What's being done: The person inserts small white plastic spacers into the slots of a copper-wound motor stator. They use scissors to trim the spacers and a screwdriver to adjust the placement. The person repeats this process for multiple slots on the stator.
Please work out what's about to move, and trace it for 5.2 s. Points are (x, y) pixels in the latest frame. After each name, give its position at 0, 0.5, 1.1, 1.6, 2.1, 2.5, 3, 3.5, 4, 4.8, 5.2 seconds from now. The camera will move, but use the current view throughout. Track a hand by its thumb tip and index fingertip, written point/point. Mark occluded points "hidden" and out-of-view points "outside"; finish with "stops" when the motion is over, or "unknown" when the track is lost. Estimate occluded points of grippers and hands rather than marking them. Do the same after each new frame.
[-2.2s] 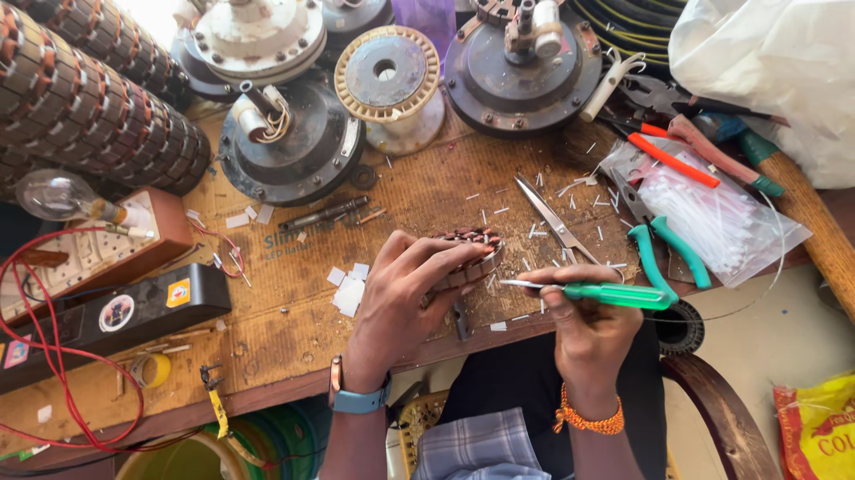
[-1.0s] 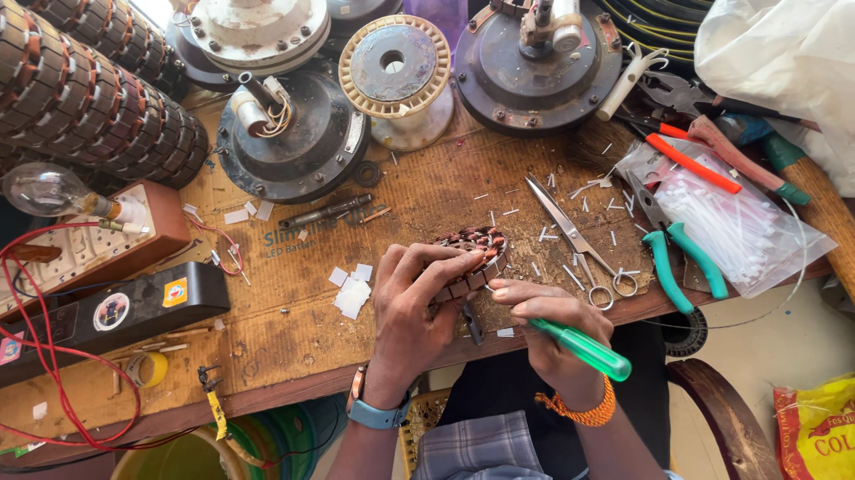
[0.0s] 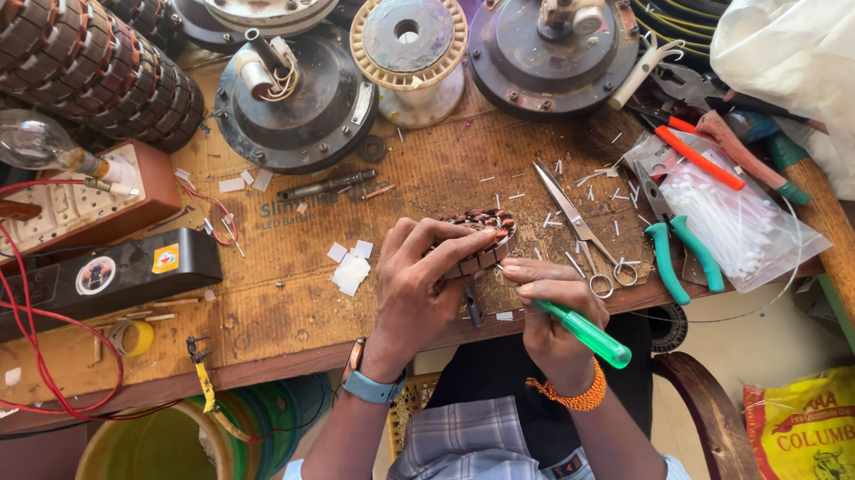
copper-wound motor stator with shaft: (472, 244) (481, 245) (483, 246) (456, 247) (457, 251) (456, 250) stops
green-handled screwdriver: (568, 320) (581, 317) (547, 349) (604, 208) (521, 191) stops
steel scissors: (581, 228) (581, 228) (581, 228) (581, 228) (581, 228) (581, 228) (581, 228) (584, 233) (596, 270) (560, 382) (552, 379)
small white plastic spacer: (337, 252) (337, 252) (337, 252) (337, 252) (337, 252) (337, 252) (337, 252) (338, 252) (314, 228) (544, 326) (531, 325)
left hand: (461, 271)/(490, 230) (482, 268)/(516, 226) (485, 267)/(519, 226) (461, 293)/(458, 228) (460, 293)/(460, 238) (472, 284)/(471, 235) (301, 247)/(303, 228) (332, 260)/(333, 240) (311, 235)/(305, 218) (535, 322)/(533, 311) (522, 320)/(524, 316)
right hand: (519, 286)/(529, 284) (528, 294)/(536, 289) (503, 301)/(510, 299) (580, 225)/(581, 199) (484, 286)/(465, 226) (487, 282)/(463, 221) (597, 270)/(606, 241) (597, 281)/(621, 253) (617, 323)/(645, 271) (538, 468)/(513, 390) (548, 464)/(518, 405)

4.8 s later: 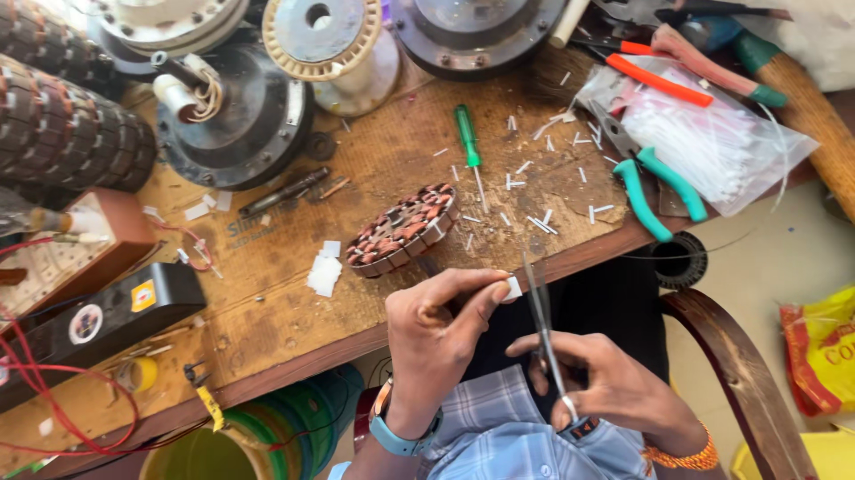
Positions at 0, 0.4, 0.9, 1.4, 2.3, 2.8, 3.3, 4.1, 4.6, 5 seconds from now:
steel scissors: (545, 340) (535, 338) (549, 324) (556, 327) (543, 352) (554, 321) (573, 155) (553, 165) stops
small white plastic spacer: (512, 288) (505, 288) (491, 277) (500, 280) (508, 300) (479, 282) (500, 335) (495, 325) (498, 325) (484, 327)
left hand: (502, 286)/(500, 275) (495, 286)/(499, 280) (483, 274)/(488, 273) (497, 288)/(492, 264) (500, 295)/(502, 293) (471, 280)/(479, 276) (491, 331)/(492, 328) (489, 330)/(488, 322) (490, 332)/(488, 328) (478, 328)/(468, 324)
right hand: (541, 428)/(510, 355) (550, 423)/(518, 369) (560, 398)/(537, 363) (559, 417)/(531, 349) (560, 442)/(527, 375) (560, 393)/(543, 357) (606, 212)/(622, 170) (507, 327)/(504, 318) (504, 328)/(509, 322) (491, 329)/(494, 309)

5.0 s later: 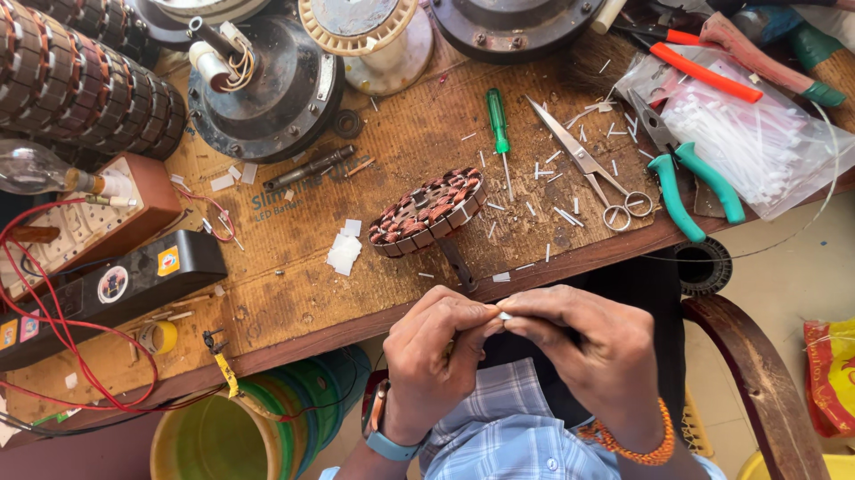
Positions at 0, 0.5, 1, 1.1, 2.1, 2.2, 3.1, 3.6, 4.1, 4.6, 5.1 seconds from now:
small white plastic spacer: (504, 316) (501, 319) hidden hidden (493, 267) (498, 263) (485, 305) (476, 332) (468, 306) (455, 299) (487, 299)
left hand: (496, 317)/(487, 312) (498, 320)/(488, 318) (496, 316)/(492, 310) (497, 313)/(492, 308) (497, 269)/(490, 257) (503, 268)/(494, 258) (467, 321)/(455, 310) (479, 331)/(452, 325) (482, 307)/(458, 314) (457, 307)/(445, 298) (456, 342)/(436, 341)
right hand: (510, 319)/(514, 300) (509, 317)/(516, 307) (511, 313)/(508, 305) (510, 312)/(508, 304) (514, 263)/(504, 258) (509, 270)/(506, 253) (474, 332)/(476, 323) (487, 346)/(491, 326) (480, 302)/(485, 298) (466, 302)/(471, 293) (465, 337)/(478, 328)

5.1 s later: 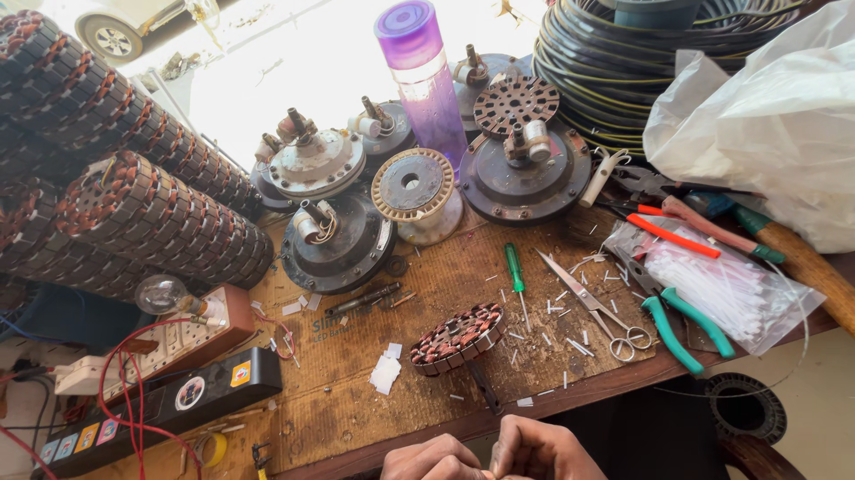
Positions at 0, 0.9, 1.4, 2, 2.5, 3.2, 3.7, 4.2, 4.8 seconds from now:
copper-wound motor stator with shaft: (457, 340) (465, 345) (461, 344) (460, 334) (461, 333) (463, 323) (462, 324) (472, 336) (482, 335)
small white plastic spacer: (516, 432) (582, 434) (513, 355) (472, 358) (476, 355) (496, 314) (474, 320) (496, 328) (519, 332)
left hand: (489, 477)/(469, 476) (475, 389)/(460, 329) (467, 356)/(428, 280) (470, 347)/(456, 309) (467, 350)/(462, 301) (473, 332)/(470, 294) (477, 333)/(469, 291) (491, 347)/(485, 303) (497, 351)/(498, 308)
right hand: (497, 474)/(510, 466) (590, 438)/(586, 429) (516, 354)/(521, 352) (481, 358)/(482, 352) (481, 356)/(486, 350) (501, 312)/(505, 306) (497, 325)/(480, 310) (510, 333)/(505, 318) (532, 335)/(530, 322)

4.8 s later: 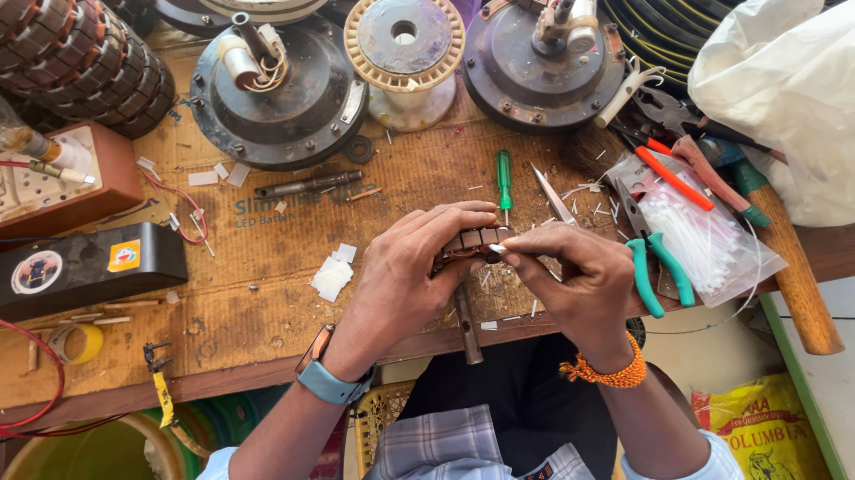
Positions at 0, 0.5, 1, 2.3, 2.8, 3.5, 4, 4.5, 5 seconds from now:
copper-wound motor stator with shaft: (465, 247) (468, 245) (462, 238) (483, 250) (484, 242) (498, 242) (501, 243) (500, 242) (501, 236)
small white plastic spacer: (497, 248) (502, 247) (484, 238) (514, 250) (519, 244) stops
left hand: (474, 266)/(489, 219) (480, 262)/(493, 222) (480, 260)/(490, 212) (496, 267)/(496, 220) (502, 259)/(497, 217) (521, 258)/(500, 237) (522, 257)/(501, 240) (523, 254)/(506, 235) (526, 250)/(510, 229)
right hand: (509, 254)/(512, 239) (515, 252)/(521, 241) (504, 255)/(503, 238) (520, 270)/(518, 253) (528, 268)/(523, 247) (544, 268)/(538, 246) (554, 271)/(541, 245) (550, 264)/(541, 242) (549, 263)/(540, 239)

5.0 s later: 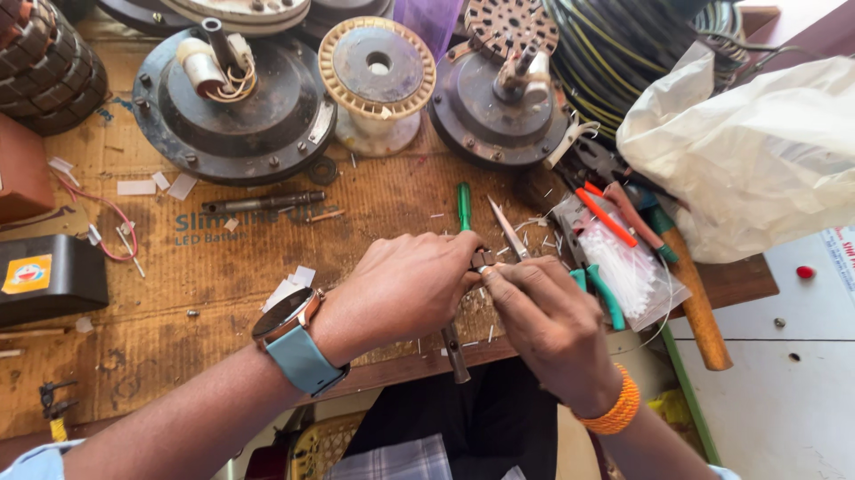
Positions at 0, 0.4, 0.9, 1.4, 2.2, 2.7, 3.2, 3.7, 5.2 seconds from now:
copper-wound motor stator with shaft: (454, 265) (439, 249) (434, 248) (434, 249) (433, 250) (423, 255) (410, 287) (405, 297) (429, 288)
small white plastic spacer: (484, 269) (465, 249) (457, 234) (460, 233) (465, 233) (448, 281) (431, 330) (431, 330) (467, 292)
left hand: (478, 279)/(462, 259) (456, 262)/(446, 239) (457, 250)/(446, 228) (446, 266)/(447, 241) (440, 259)/(431, 228) (433, 270)/(441, 232) (398, 316)/(438, 279) (400, 337)/(411, 284) (433, 306)/(428, 278)
right hand: (499, 292)/(493, 269) (474, 265)/(470, 246) (473, 245)/(472, 226) (489, 264)/(482, 237) (486, 247)/(472, 228) (470, 266)/(463, 239) (440, 323)/(439, 266) (427, 335)/(411, 271) (468, 301)/(468, 288)

